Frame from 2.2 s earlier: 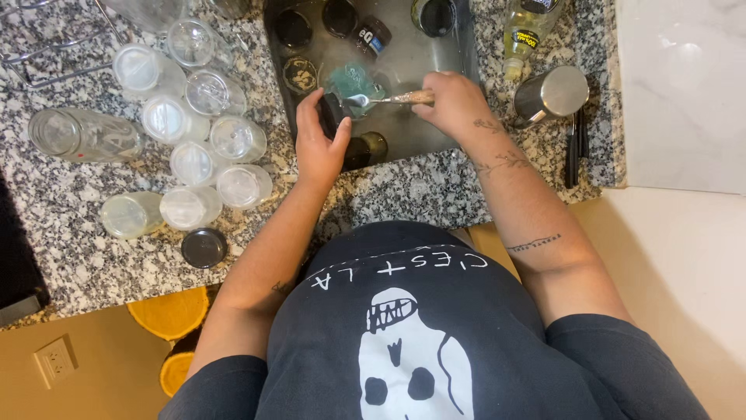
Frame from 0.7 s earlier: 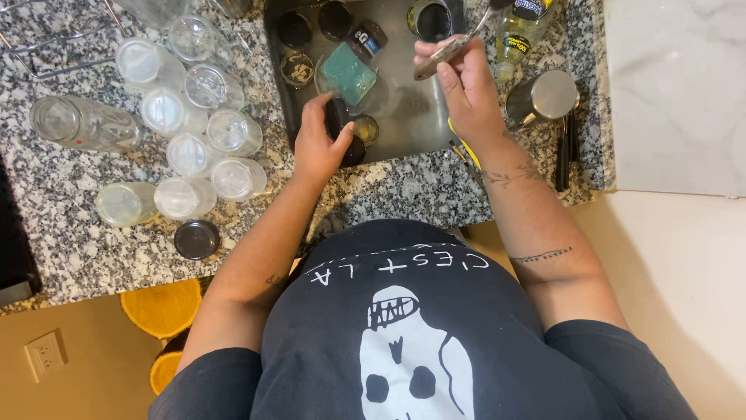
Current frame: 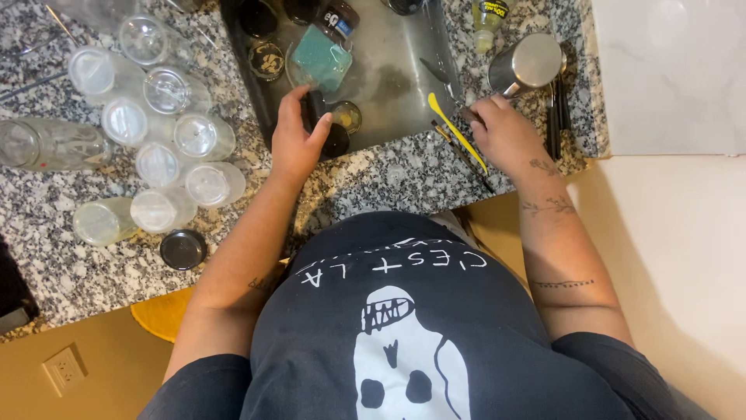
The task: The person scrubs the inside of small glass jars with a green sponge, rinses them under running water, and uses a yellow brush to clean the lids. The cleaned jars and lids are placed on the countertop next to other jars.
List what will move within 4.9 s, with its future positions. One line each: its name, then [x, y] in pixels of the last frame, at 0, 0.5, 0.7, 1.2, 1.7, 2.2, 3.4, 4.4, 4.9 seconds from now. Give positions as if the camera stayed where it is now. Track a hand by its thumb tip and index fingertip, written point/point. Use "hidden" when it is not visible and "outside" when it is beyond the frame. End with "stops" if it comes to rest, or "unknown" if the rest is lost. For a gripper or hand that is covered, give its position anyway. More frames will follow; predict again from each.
black metal jar lid: [311, 111] [315, 110] [316, 109] [299, 116] [297, 116] [315, 114] [319, 105] [314, 71] [321, 78]
wooden-handled palette knife: [462, 105] [486, 136] [482, 128] stops
steel wool scrubber: hidden hidden hidden hidden hidden [318, 106] [327, 111] [329, 56] [335, 76]
left hand: [329, 117]/[307, 87] [332, 116]/[311, 89] [321, 109]/[311, 87] [274, 114]/[301, 92] [271, 115]/[300, 90] [292, 97]/[315, 94] [297, 80]/[323, 79] [285, 48]/[321, 48] [298, 61]/[326, 54]
right hand: [471, 126]/[471, 113] [488, 150]/[494, 138] [483, 134]/[488, 120] [380, 95]/[382, 74] [382, 81]/[391, 90] [317, 110]/[307, 89] [325, 123]/[327, 106] [327, 63]/[321, 36] [317, 86]/[317, 71]

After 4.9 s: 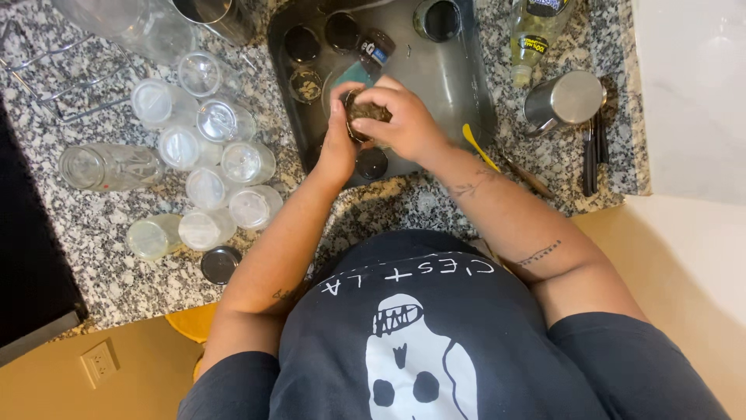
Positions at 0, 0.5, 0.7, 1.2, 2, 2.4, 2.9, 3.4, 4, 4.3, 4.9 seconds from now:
black metal jar lid: [358, 115] [349, 109] [348, 108] [339, 99] [336, 117] [346, 129] [349, 131] [348, 131] [345, 138] [346, 132] [336, 126]
steel wool scrubber: [371, 113] [381, 111] [379, 110] [373, 110] [366, 125] [349, 122] [351, 125] [352, 131] [350, 126] [353, 121] [345, 115]
left hand: [337, 101]/[363, 92] [349, 101]/[349, 82] [352, 106]/[343, 81] [336, 99]/[335, 70] [317, 109]/[330, 88] [328, 115]/[350, 108] [330, 111]/[359, 115] [329, 117]/[355, 118] [323, 127]/[345, 112] [321, 125]/[341, 103] [317, 132]/[329, 98]
right hand: [353, 123]/[354, 107] [369, 121]/[370, 101] [365, 107]/[372, 103] [356, 110]/[361, 104] [347, 136]/[354, 118] [342, 129]/[334, 106] [340, 122]/[342, 109] [340, 134]/[347, 125] [340, 126]/[353, 114] [341, 120]/[357, 112] [337, 114]/[349, 106]

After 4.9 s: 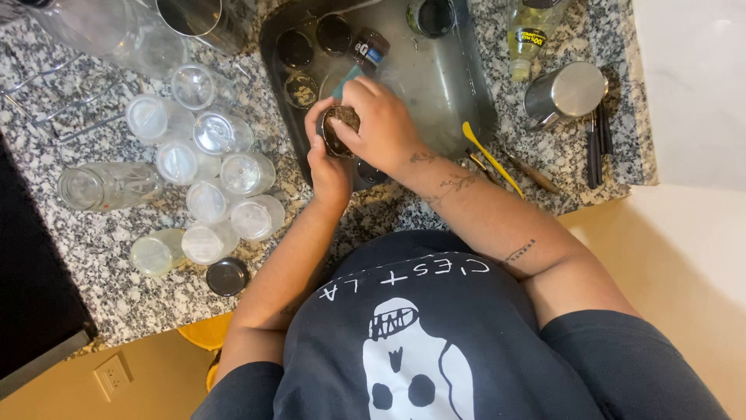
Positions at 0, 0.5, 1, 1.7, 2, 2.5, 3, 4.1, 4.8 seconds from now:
black metal jar lid: [336, 132] [343, 148] [330, 135] [332, 126] [334, 124] [327, 119] [324, 122] [314, 125] [324, 124]
steel wool scrubber: [344, 120] [351, 153] [337, 140] [338, 112] [341, 110] [334, 104] [341, 113] [328, 138] [335, 109]
left hand: [316, 139]/[327, 104] [312, 125]/[345, 115] [302, 122]/[326, 105] [302, 117]/[324, 92] [305, 115]/[322, 86] [298, 112]/[308, 78] [299, 120]/[289, 80] [281, 115]/[311, 92] [294, 119]/[313, 90]
right hand: [335, 119]/[348, 111] [345, 158]/[335, 147] [330, 143]/[343, 137] [328, 112]/[345, 104] [330, 107]/[348, 99] [327, 103]/[341, 97] [329, 122]/[334, 108] [311, 139]/[320, 135] [321, 104]/[333, 100]

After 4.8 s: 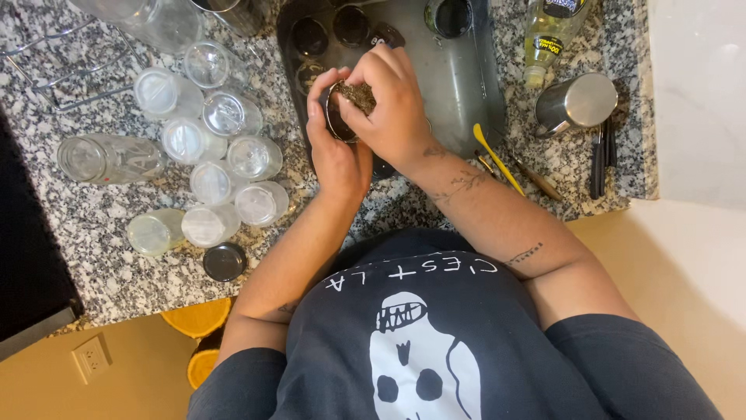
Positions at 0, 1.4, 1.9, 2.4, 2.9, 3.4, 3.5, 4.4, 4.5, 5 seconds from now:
black metal jar lid: [344, 112] [332, 110] [326, 104] [328, 109] [338, 110] [346, 138] [342, 130] stops
steel wool scrubber: [357, 98] [342, 120] [334, 120] [343, 103] [352, 116] [352, 140] [355, 140] [345, 129] [350, 136] [344, 130]
left hand: [314, 104]/[336, 77] [307, 96]/[331, 80] [299, 91]/[318, 65] [294, 95]/[320, 65] [308, 90]/[339, 84] [302, 106]/[353, 99] [318, 104]/[345, 83] [320, 104]/[339, 106] [316, 100]/[335, 100] [321, 102]/[336, 111]
right hand: [343, 91]/[356, 88] [329, 126]/[339, 116] [325, 120]/[338, 114] [329, 104]/[339, 90] [337, 120]/[345, 105] [348, 145]/[344, 132] [352, 148]/[347, 133] [334, 135]/[341, 122] [341, 150]/[341, 130] [332, 141]/[338, 124]

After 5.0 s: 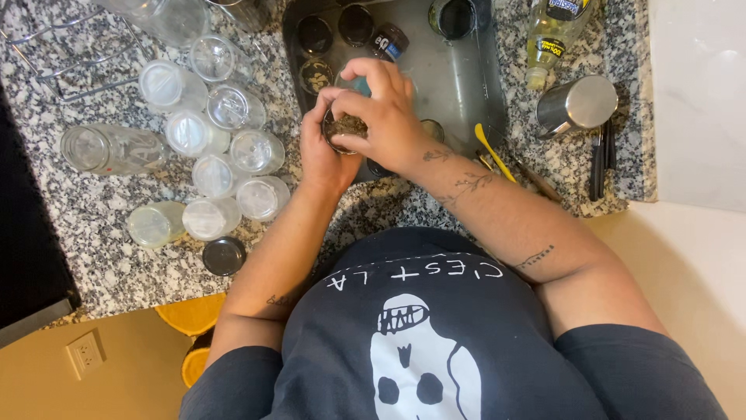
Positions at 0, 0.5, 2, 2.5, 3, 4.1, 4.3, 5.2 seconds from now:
black metal jar lid: [343, 127] [333, 115] [349, 111] [355, 115] [359, 119] [358, 110] [370, 111] [370, 123]
steel wool scrubber: [347, 126] [340, 112] [366, 129] [368, 134] [372, 139] [373, 120] [381, 119] [386, 134]
left hand: [326, 98]/[340, 107] [315, 99]/[338, 90] [326, 75]/[367, 62] [336, 78]/[368, 85] [344, 82]/[369, 93] [323, 101]/[347, 73] [334, 103]/[358, 73] [352, 87]/[363, 99]
right hand: [336, 137]/[342, 119] [327, 119]/[333, 102] [355, 127]/[358, 120] [358, 130]/[359, 125] [362, 130]/[363, 128] [362, 130]/[367, 113] [377, 132]/[376, 114] [381, 137]/[375, 122]

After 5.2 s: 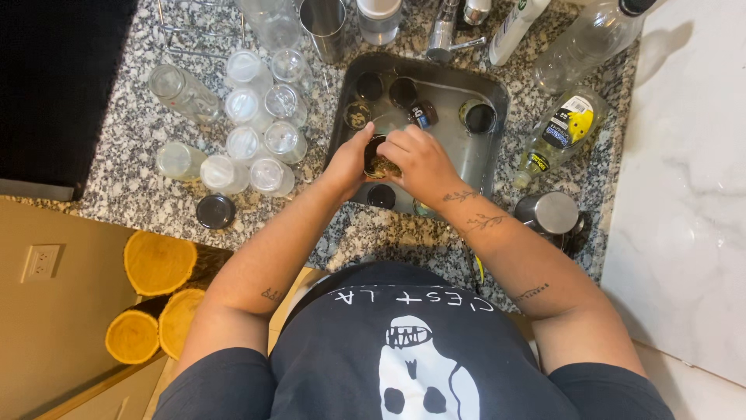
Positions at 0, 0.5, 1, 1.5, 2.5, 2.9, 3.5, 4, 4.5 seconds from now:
black metal jar lid: [380, 156] [372, 140] [375, 150] [386, 137] [426, 131] [431, 130] [425, 130] [400, 130] [391, 130]
steel wool scrubber: [387, 167] [388, 147] [383, 159] [393, 134] [464, 67] [455, 94] [442, 132] [415, 141] [408, 143]
left hand: [376, 123]/[383, 139] [362, 112]/[386, 120] [370, 120]/[381, 130] [369, 114]/[395, 123] [421, 104]/[439, 117] [427, 103]/[438, 117] [420, 102]/[426, 115] [395, 107]/[402, 120] [384, 107]/[394, 116]
right hand: [383, 168]/[382, 154] [384, 151]/[381, 134] [388, 147]/[380, 146] [381, 131]/[388, 119] [446, 69]/[457, 58] [449, 89]/[460, 72] [435, 123]/[438, 126] [408, 140]/[413, 133] [398, 144]/[409, 134]

